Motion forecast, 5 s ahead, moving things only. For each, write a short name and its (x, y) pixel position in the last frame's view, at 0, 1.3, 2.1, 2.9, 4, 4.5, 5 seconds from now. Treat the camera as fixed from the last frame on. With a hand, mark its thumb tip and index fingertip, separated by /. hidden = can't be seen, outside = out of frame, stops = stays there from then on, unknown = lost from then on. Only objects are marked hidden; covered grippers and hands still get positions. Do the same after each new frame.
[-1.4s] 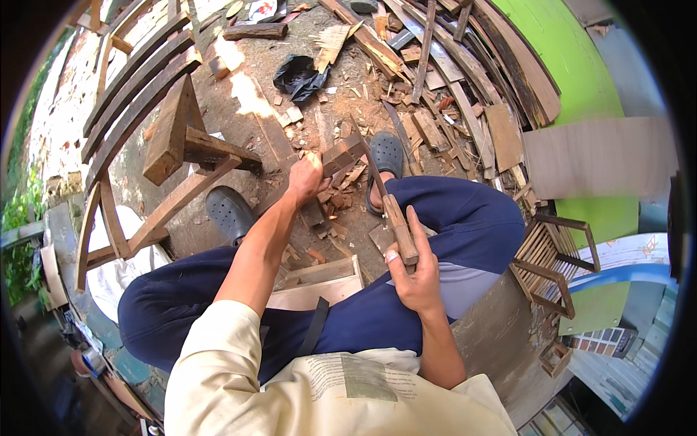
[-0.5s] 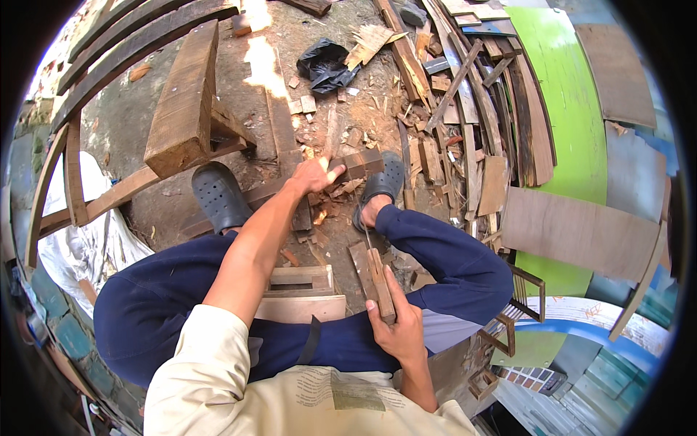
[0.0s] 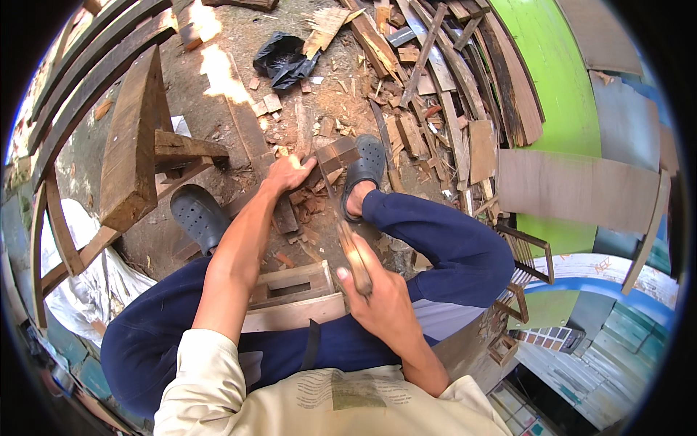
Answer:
hand saw with wooden handle: (340, 220) (352, 232) (338, 213) (334, 201) (337, 217) (337, 206) (328, 182)
left hand: (314, 159)/(301, 156) (313, 157)/(305, 162) (319, 182)/(310, 150) (310, 186)/(310, 155) stops
right hand: (342, 269)/(357, 229) (359, 276)/(369, 244) (348, 256)/(355, 225) (344, 263)/(344, 223) (343, 277)/(348, 232) (342, 255)/(347, 213) (332, 240)/(340, 200)

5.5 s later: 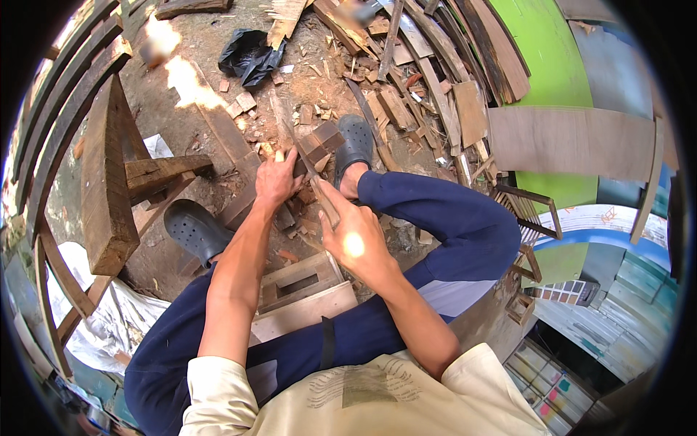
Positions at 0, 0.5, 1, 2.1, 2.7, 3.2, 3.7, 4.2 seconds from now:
hand saw with wooden handle: (311, 173) (313, 176) (322, 195) (313, 171) (317, 187) (333, 214) (340, 217) (335, 213)
right hand: (328, 229)/(327, 188) (328, 235)/(328, 195) (336, 247)/(334, 206) (324, 225)/(326, 187) (330, 242)/(329, 204) (341, 266)/(341, 222) (350, 263)/(350, 225) (342, 264)/(344, 222)

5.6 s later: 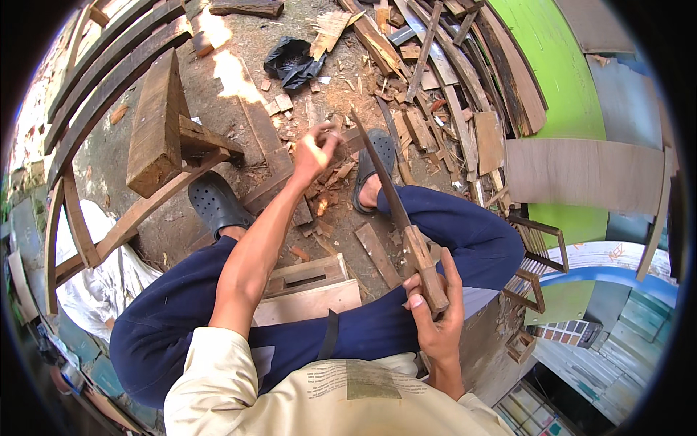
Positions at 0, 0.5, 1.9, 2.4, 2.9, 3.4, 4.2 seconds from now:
hand saw with wooden handle: (401, 218) (436, 205) (357, 216) (337, 178) (348, 191) (361, 212) (340, 174)
left hand: (338, 142)/(332, 128) (390, 179)/(388, 174) (331, 178)/(317, 155) (327, 176)/(316, 154) (323, 178)/(309, 159) (317, 175)/(304, 158) (321, 179)/(307, 162)
right hand: (414, 296)/(441, 252) (438, 282)/(462, 244) (370, 274)/(380, 233) (345, 221)/(352, 186) (356, 239)/(359, 197) (365, 264)/(372, 218) (345, 227)/(355, 187)

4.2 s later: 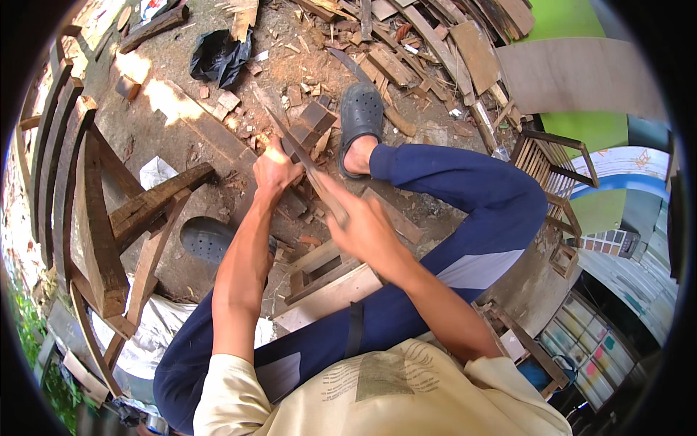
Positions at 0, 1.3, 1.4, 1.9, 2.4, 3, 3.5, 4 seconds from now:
hand saw with wooden handle: (307, 166) (306, 161) (346, 208) (350, 212) (346, 209) (302, 154) (317, 177) (349, 213)
right hand: (333, 222)/(328, 174) (341, 225)/(332, 178) (378, 268)/(365, 221) (380, 277)/(371, 228) (374, 271)/(365, 219) (330, 210)/(323, 163) (351, 244)/(341, 194) (372, 273)/(364, 221)

